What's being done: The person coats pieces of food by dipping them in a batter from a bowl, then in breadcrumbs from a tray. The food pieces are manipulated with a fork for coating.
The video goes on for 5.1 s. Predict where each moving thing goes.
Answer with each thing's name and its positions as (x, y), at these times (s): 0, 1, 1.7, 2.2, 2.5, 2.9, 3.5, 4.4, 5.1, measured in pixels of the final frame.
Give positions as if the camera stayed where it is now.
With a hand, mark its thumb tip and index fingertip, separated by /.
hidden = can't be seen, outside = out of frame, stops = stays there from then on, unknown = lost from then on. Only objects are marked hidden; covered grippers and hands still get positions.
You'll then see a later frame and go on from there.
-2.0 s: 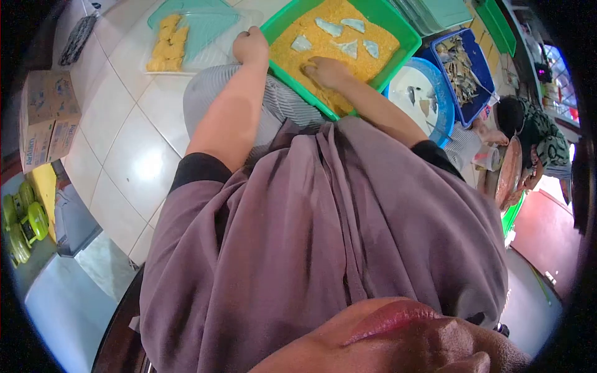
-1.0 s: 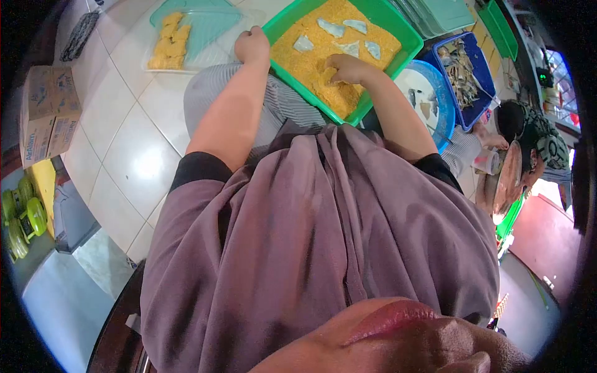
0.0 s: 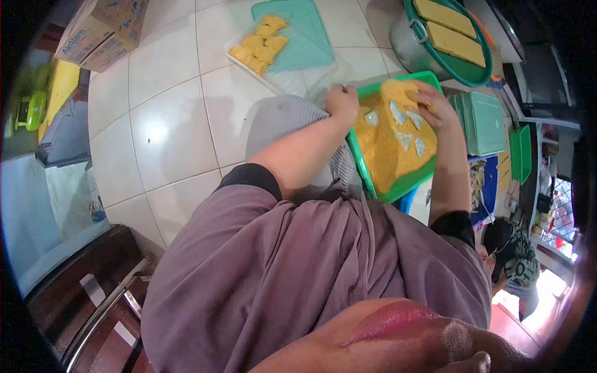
green breadcrumb tray: (396, 135) (413, 107) (399, 139) (400, 140) (400, 139) (398, 144) (398, 142) stops
breaded fish piece: (399, 91) (290, 35) stops
small battered fish piece: (371, 117) (371, 117) (371, 117) (369, 120) (368, 122) (366, 124) hidden hidden (367, 130)
right hand: (409, 93)/(400, 84) (303, 27)/(301, 26) (378, 167)/(389, 168) (370, 110)/(376, 104) (358, 122)/(361, 118) (361, 131)/(361, 118) (385, 149)/(396, 142) (356, 127)/(357, 127) (367, 126)/(363, 123)

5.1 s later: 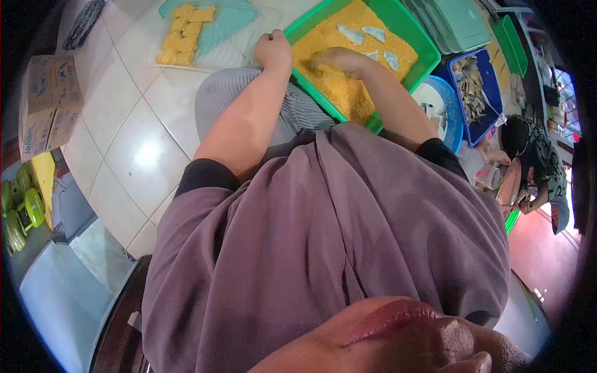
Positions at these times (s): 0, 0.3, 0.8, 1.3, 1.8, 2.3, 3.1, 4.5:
small battered fish piece: (320, 65) (320, 64) (321, 61) (316, 58) (312, 56) (338, 46) (337, 39) (202, 60)
right hand: (314, 61)/(313, 60) (350, 61)/(355, 56) (325, 86)/(338, 78) (321, 47)/(328, 43) (309, 53)/(315, 51) (342, 41)/(340, 36) (347, 41)/(343, 35) (300, 17)/(298, 20)

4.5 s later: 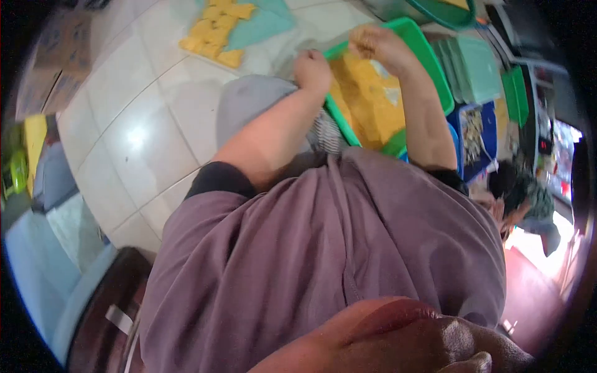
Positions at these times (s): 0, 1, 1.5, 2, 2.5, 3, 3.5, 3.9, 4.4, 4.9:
long battered fish piece: hidden (373, 59) (359, 57) (359, 75) (356, 90) (353, 104) hidden hidden hidden hidden
right hand: (349, 45)/(344, 46) (367, 57)/(374, 53) (353, 55)/(360, 51) (350, 72)/(349, 68) (337, 87)/(339, 71) (346, 102)/(350, 90) (362, 126)/(370, 124) (358, 82)/(366, 79) (342, 98)/(346, 94) (348, 85)/(343, 89)

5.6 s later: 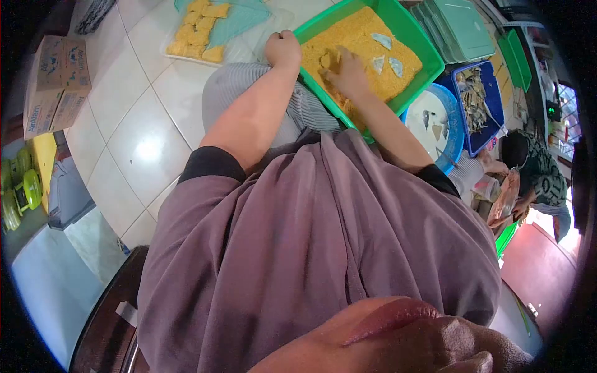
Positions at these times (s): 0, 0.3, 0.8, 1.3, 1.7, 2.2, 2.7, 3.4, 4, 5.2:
long battered fish piece: (327, 62) (341, 67) (340, 58) (330, 62) (325, 58) (338, 59) (351, 60) hidden hidden (345, 53)
right hand: (330, 69)/(343, 49) (341, 59)/(348, 47) (360, 59)/(352, 51) (342, 69)/(344, 77) (322, 51)/(329, 52) (320, 67)/(326, 69) (352, 59)/(357, 60) (329, 53)/(335, 49) (333, 47)/(334, 51) (349, 53)/(350, 50)

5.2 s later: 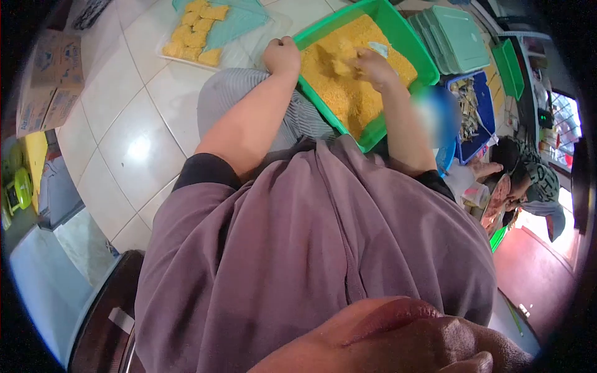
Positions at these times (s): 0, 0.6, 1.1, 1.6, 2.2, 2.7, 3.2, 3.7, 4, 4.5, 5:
green breadcrumb tray: (363, 73) (352, 64) (362, 43) (352, 62) (363, 75) (365, 76) (363, 70) (363, 72) (363, 71) (364, 67) (361, 64)
long battered fish piece: (343, 62) (276, 1) (221, 44) stops
triangular battered fish piece: (375, 73) (375, 73) (375, 73) (375, 73) (375, 73) (358, 60) (353, 51) (332, 56) (331, 60) (332, 63) (334, 66)
left hand: (285, 38)/(286, 47) (284, 39)/(285, 46) (302, 45)/(299, 49) (285, 39)/(288, 46) stops
right hand: (347, 62)/(348, 59) (276, 3)/(274, 2) (220, 39)/(211, 40) (294, 5)/(292, 6) (388, 95)/(391, 97) (357, 72)/(357, 56) (353, 45)/(351, 41) (341, 64)/(340, 49) (354, 70)/(355, 63) (342, 48)/(343, 46) (331, 65)/(337, 62)

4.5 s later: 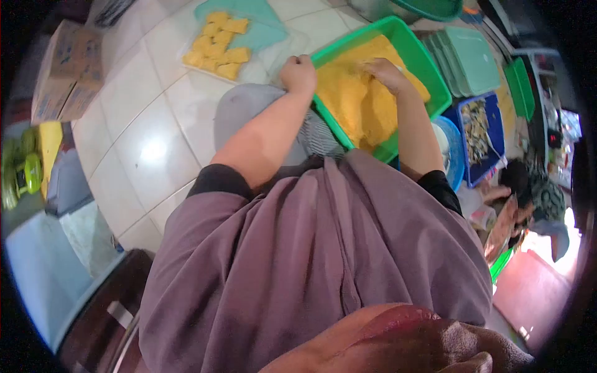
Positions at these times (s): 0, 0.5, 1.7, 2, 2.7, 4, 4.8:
triangular battered fish piece: (347, 83) (349, 86) (354, 77) (361, 65) (347, 83) (363, 72) (348, 66)
right hand: (357, 69)/(358, 67) (346, 85)/(352, 82) (359, 95)/(360, 98) (354, 60)/(359, 59) (339, 83)/(348, 82) (371, 73)/(370, 67) (358, 54)/(346, 53)

